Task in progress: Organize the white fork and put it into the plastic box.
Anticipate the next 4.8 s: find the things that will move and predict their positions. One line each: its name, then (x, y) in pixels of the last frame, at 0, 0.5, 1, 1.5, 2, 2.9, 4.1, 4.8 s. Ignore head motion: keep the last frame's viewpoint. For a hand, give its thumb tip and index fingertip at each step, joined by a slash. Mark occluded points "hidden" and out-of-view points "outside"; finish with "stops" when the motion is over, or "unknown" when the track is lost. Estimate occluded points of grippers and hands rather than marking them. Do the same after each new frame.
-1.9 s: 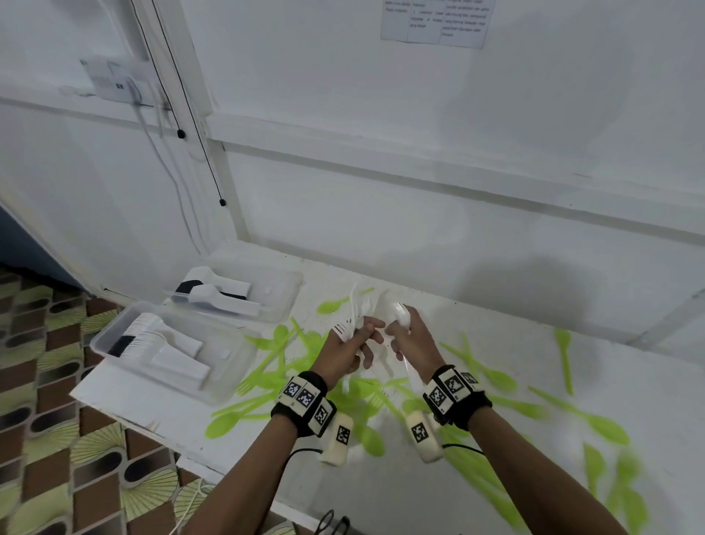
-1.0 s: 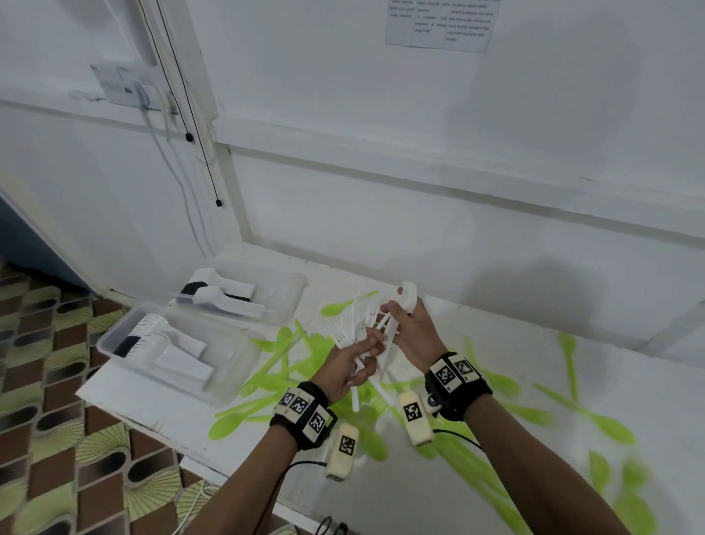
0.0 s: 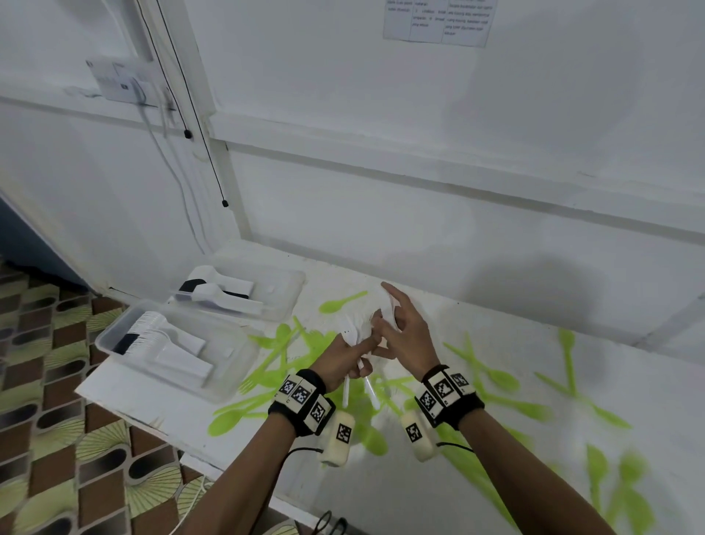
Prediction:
bunch of white plastic spoons: (389, 313) (407, 298) (397, 306) (404, 313) (384, 344) (377, 313) (400, 317) (383, 336)
bunch of white plastic cutlery: (351, 336) (351, 336) (362, 336) (353, 332) (340, 320) (356, 327) (356, 337) (363, 338)
left hand: (379, 334)/(383, 336) (372, 337)/(372, 341) (376, 327)/(389, 336) (363, 322)/(373, 325) (355, 317)/(359, 328) (362, 324)/(366, 338) (369, 344)/(373, 337) (372, 331)/(368, 339)
right hand: (379, 319)/(383, 286) (390, 307)/(406, 280) (385, 304)/(408, 280) (389, 315)/(393, 310) (371, 331)/(366, 325) (365, 310)/(381, 297) (381, 313)/(404, 292) (381, 309)/(399, 293)

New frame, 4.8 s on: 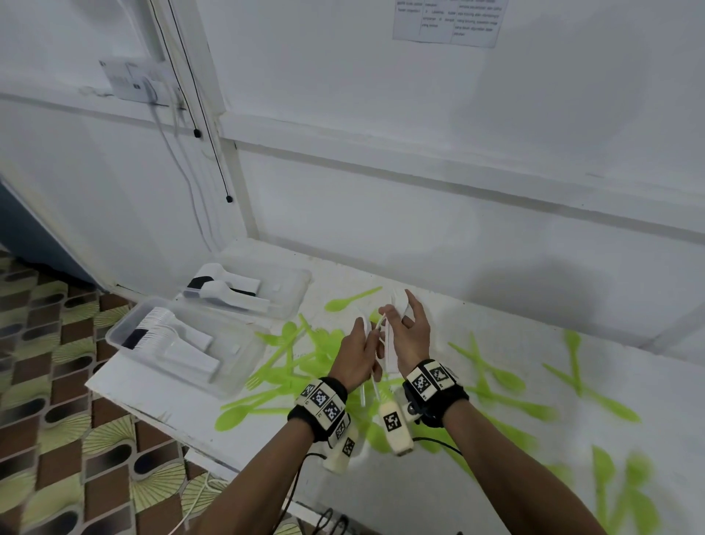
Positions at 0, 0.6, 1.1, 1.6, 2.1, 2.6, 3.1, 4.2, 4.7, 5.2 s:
bunch of white plastic spoons: (389, 334) (395, 320) (399, 322) (385, 311) (391, 313) (375, 324) (381, 329) (235, 274) (223, 281) (230, 284)
bunch of white plastic cutlery: (369, 336) (368, 334) (367, 327) (363, 316) (365, 319) hidden hidden hidden hidden hidden
left hand: (377, 329)/(373, 337) (381, 333)/(386, 333) (364, 330)/(367, 331) (363, 316)/(364, 318) (366, 314)/(374, 327) (369, 333)/(388, 332) (381, 309)/(380, 334) (221, 287)/(168, 267) (214, 288)/(169, 264) (214, 288)/(174, 268)
right hand: (387, 308)/(404, 292) (386, 309)/(395, 295) (394, 311)/(406, 292) (379, 307)/(392, 286) (387, 310)/(401, 288) (379, 316)/(387, 294) (376, 325)/(381, 295) (244, 282)/(248, 267) (243, 291)/(237, 279) (257, 282)/(245, 278)

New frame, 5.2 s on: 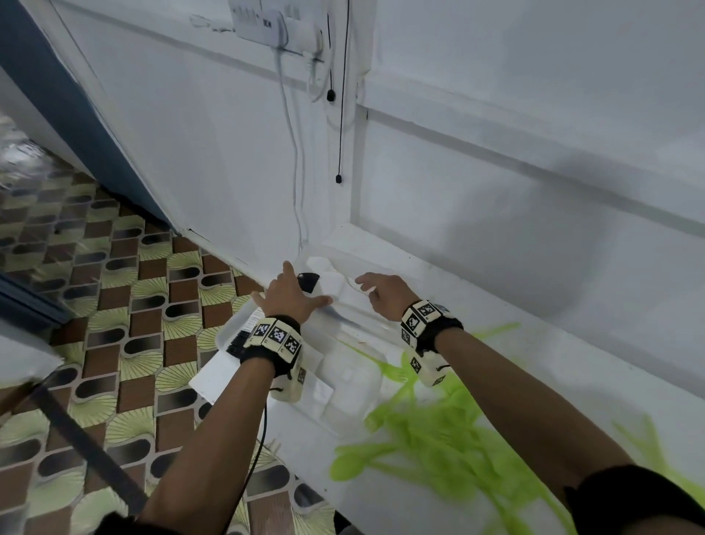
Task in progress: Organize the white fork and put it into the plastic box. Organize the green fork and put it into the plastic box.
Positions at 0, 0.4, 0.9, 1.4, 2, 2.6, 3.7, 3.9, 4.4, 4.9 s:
bunch of white plastic spoons: (344, 291) (355, 308) stops
bunch of green plastic forks: hidden hidden hidden hidden hidden (431, 360) (369, 365) (376, 374) (435, 378) (442, 366)
bunch of green plastic cutlery: hidden hidden hidden hidden hidden hidden hidden hidden (493, 356) (522, 384)
left hand: (330, 296)/(286, 263) (335, 311)/(318, 287) (393, 393)/(393, 379) (387, 437)/(391, 398) (383, 407)/(395, 371) (441, 376)/(420, 353) (371, 392)/(406, 401) (377, 406)/(415, 410) (433, 405)/(455, 405) (441, 389)/(456, 387)
right hand: (376, 294)/(360, 285) (384, 341)/(376, 339) (406, 380)/(406, 374) (483, 399)/(496, 420) (482, 391)/(472, 389) (435, 385)/(425, 399) (454, 379)/(451, 383) (449, 380)/(464, 378) (497, 351)/(494, 354) (527, 408)/(516, 398)

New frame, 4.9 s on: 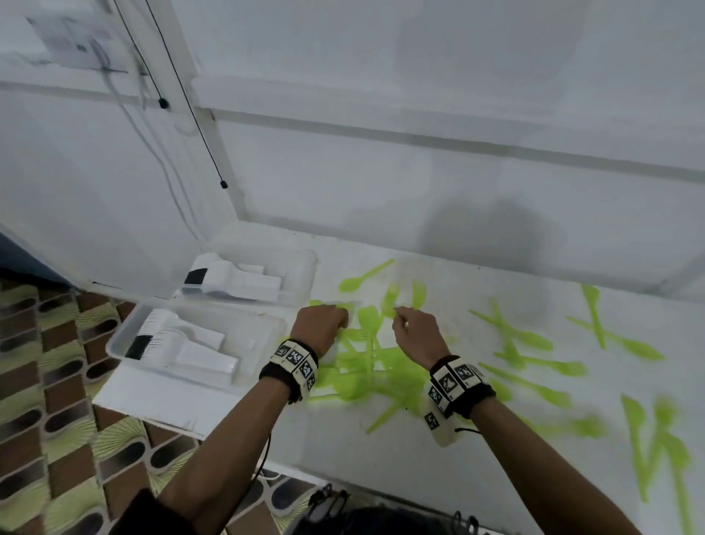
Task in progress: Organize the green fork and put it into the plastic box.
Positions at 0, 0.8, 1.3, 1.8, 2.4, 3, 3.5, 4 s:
bunch of green plastic forks: (328, 309) (313, 320) (335, 342) (355, 353) (309, 286) (294, 290) (279, 294) (245, 311)
bunch of green plastic cutlery: (391, 301) (392, 287) (398, 276) (401, 295) (364, 313) (346, 308) (354, 294) (318, 341)
left hand: (331, 327)/(344, 323) (320, 342)/(331, 347) (348, 369)/(351, 352) (360, 380)/(368, 376) (330, 298)/(325, 306) (312, 291)/(317, 309) (294, 285)/(292, 319) (250, 325)/(273, 324)
right hand: (397, 318)/(392, 315) (378, 306)/(402, 281) (408, 294)/(390, 293) (406, 307)/(391, 309) (347, 327)/(350, 329) (332, 314)/(335, 322) (347, 291)/(339, 307) (302, 368)/(317, 370)

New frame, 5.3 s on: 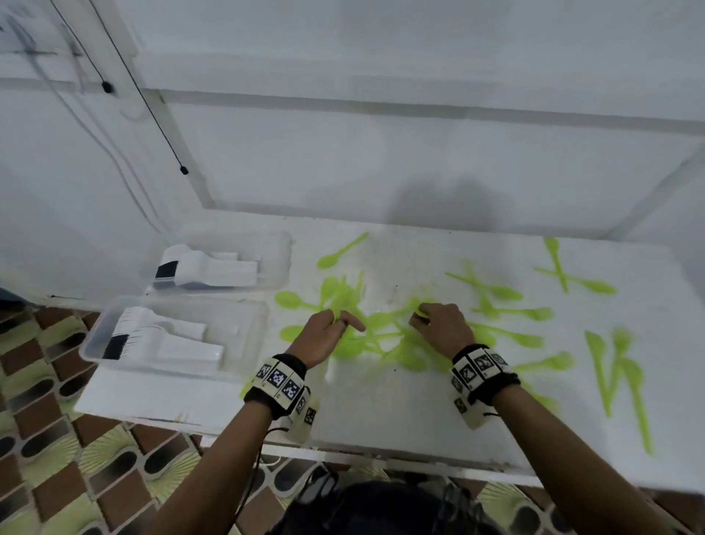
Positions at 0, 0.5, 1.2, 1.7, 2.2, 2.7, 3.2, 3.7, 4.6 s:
bunch of green plastic forks: (342, 303) (374, 326) (419, 296) (443, 299) (436, 290) (424, 286) (436, 263) (499, 277) (526, 307)
bunch of green plastic cutlery: (421, 309) (449, 312) (521, 331) (531, 308) (486, 278) (481, 275) (503, 281) (561, 305) (590, 338)
left hand: (341, 324)/(364, 333) (398, 359)/(380, 346) (419, 300)/(425, 323) (465, 310)/(464, 305) (462, 300)/(449, 303) (429, 292)/(449, 300) (439, 273)/(459, 275) (521, 280)/(516, 297) (533, 333)/(520, 323)
right hand: (413, 319)/(423, 325) (440, 315)/(445, 327) (510, 340)/(504, 350) (525, 314)/(519, 323) (470, 280)/(468, 293) (475, 288)/(485, 283) (493, 288)/(501, 298) (556, 311)/(535, 301) (586, 352)/(570, 349)

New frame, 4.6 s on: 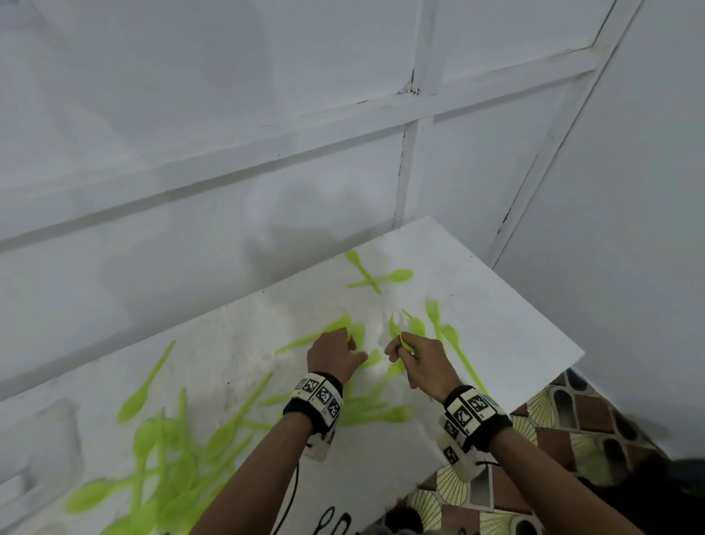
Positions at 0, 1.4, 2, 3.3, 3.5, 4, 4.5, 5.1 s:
bunch of green plastic forks: (350, 333) (314, 347) (292, 337) (328, 354) (337, 352) (358, 350) (381, 355) (362, 336)
bunch of green plastic cutlery: (401, 336) (381, 341) (353, 346) (357, 331) (356, 328) (396, 309) (451, 317) (442, 322)
left hand: (366, 353)/(353, 349) (318, 369)/(339, 347) (299, 346)/(319, 348) (351, 367)/(333, 359) (342, 358)/(331, 358) (376, 360)/(358, 370) (378, 372)/(369, 351) (371, 353)/(376, 351)
right hand: (405, 349)/(392, 356) (356, 354)/(374, 367) (354, 363)/(358, 360) (367, 354)/(359, 334) (364, 351)/(357, 334) (397, 329)/(383, 321) (444, 327)/(433, 327) (433, 340)/(435, 339)

